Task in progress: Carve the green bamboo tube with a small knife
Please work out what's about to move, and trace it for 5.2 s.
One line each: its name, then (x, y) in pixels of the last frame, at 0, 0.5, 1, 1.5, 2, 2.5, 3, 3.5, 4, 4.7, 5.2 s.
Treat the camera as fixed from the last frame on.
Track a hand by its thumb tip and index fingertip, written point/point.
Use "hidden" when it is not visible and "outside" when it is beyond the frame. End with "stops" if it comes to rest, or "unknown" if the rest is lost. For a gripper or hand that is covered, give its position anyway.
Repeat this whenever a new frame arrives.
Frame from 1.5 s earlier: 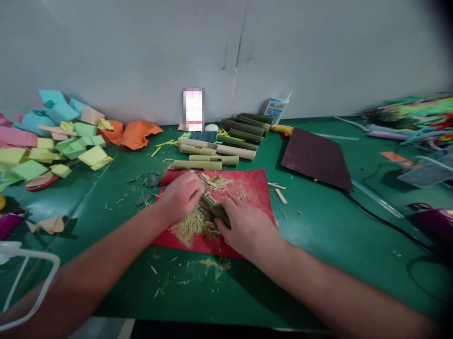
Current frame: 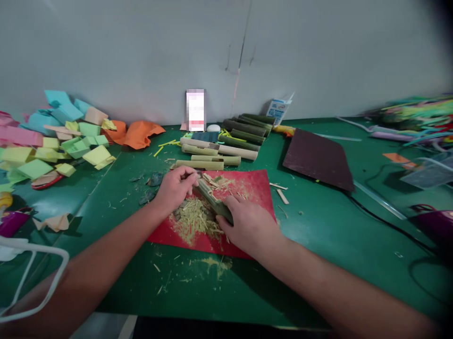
small knife blade: (193, 175) (193, 181) (202, 197) (197, 190) (196, 186) (194, 182) (199, 193) (202, 200) (192, 179) (197, 184) (196, 186)
left hand: (196, 175)/(198, 179) (198, 183)/(200, 180) (204, 190)/(205, 193) (203, 187)/(203, 190) (202, 188)/(202, 185) (203, 187)/(201, 191) (204, 190)/(203, 193) (205, 192)/(205, 195) (197, 181)/(198, 181) (207, 188)/(206, 193) (205, 189)/(202, 195)

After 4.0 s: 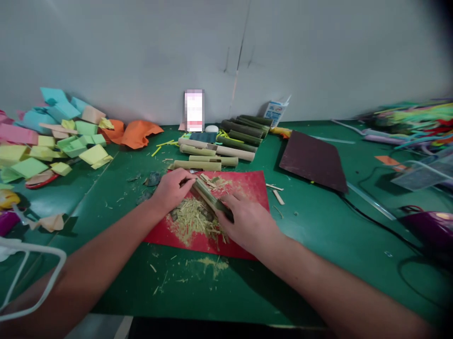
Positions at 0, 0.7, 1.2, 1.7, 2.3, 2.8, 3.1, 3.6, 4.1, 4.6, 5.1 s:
small knife blade: (190, 180) (195, 186) (193, 187) (199, 191) (195, 185) (195, 186) (208, 206) (192, 182) (194, 184) (194, 180) (204, 201)
left hand: (195, 182)/(196, 183) (205, 189)/(203, 194) (203, 190)/(199, 196) (204, 192)/(205, 193) (203, 190)/(203, 193) (199, 186)/(200, 184) (210, 200)/(210, 203) (203, 190)/(201, 193) (197, 184)/(200, 179) (201, 186)/(199, 190) (205, 195)/(203, 200)

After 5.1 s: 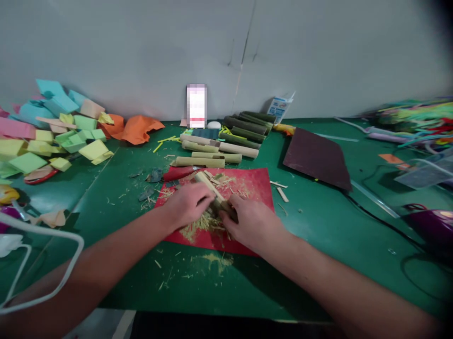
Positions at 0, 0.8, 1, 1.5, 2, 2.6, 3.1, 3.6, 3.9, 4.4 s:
small knife blade: (207, 197) (194, 173) (196, 180) (211, 205) (214, 205) (203, 189) (203, 190) (219, 213) (212, 203) (207, 191)
left hand: (209, 191)/(207, 196) (203, 181)/(201, 184) (201, 180)/(200, 183) (215, 203)/(213, 206) (214, 201)/(213, 204) (210, 193)/(209, 196) (209, 192)/(207, 197) (217, 204)/(216, 207) (214, 198)/(212, 203) (211, 194)/(210, 198)

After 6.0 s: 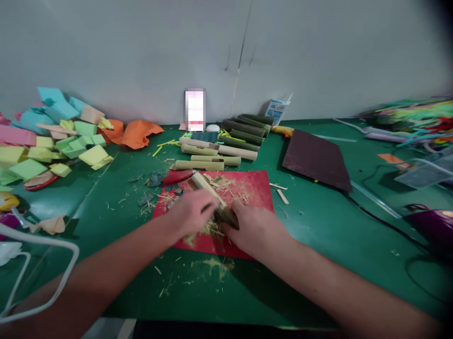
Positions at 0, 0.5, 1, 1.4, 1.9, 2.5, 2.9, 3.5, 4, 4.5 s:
small knife blade: (212, 204) (197, 191) (194, 185) (193, 182) (208, 199) (215, 207) (206, 196) (192, 182) (193, 180) (210, 201)
left hand: (212, 202)/(211, 205) (205, 192)/(207, 191) (200, 187)/(202, 184) (198, 184)/(200, 180) (211, 197)/(211, 200) (210, 197)/(211, 200) (205, 190)/(203, 195) (194, 182)/(193, 185) (196, 181)/(194, 184) (218, 204)/(218, 207)
right hand: (226, 222)/(233, 218) (218, 216)/(234, 217) (223, 214)/(236, 215) (227, 219)/(234, 213) (229, 219)/(234, 218) (230, 220)/(234, 219) (229, 220)/(234, 219) (231, 225)/(238, 222) (233, 227)/(238, 223) (234, 228)/(241, 226)

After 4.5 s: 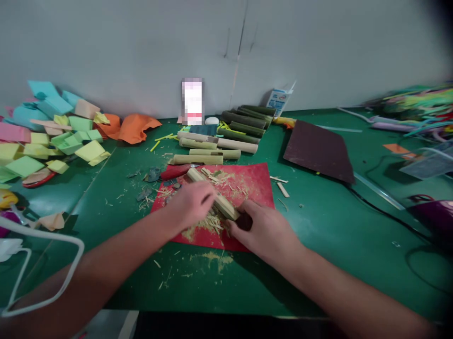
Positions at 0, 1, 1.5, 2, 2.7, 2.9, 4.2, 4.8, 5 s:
small knife blade: (210, 195) (217, 203) (225, 217) (217, 204) (216, 198) (217, 198) (217, 197) (217, 199) (234, 217)
left hand: (218, 197)/(218, 201) (221, 205)/(220, 209) (222, 207)/(221, 211) (223, 205)/(220, 211) (223, 203)/(219, 207) (227, 206)/(225, 210) (226, 204)/(224, 208) (226, 204)/(224, 209) (231, 212)/(230, 216)

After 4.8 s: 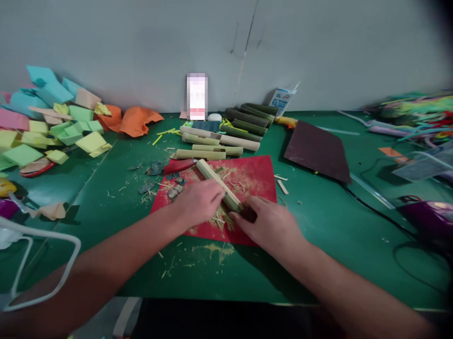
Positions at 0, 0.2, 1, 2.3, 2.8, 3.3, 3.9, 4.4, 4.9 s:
small knife blade: (219, 193) (236, 211) (228, 207) (230, 208) (214, 183) (208, 174) stops
left hand: (228, 199)/(226, 203) (233, 206)/(232, 210) (230, 206)/(227, 210) (228, 202)/(228, 205) (218, 183)/(216, 187) (217, 172)/(217, 181) (218, 174)/(214, 182) (218, 178)/(218, 176) (215, 175)/(215, 172)

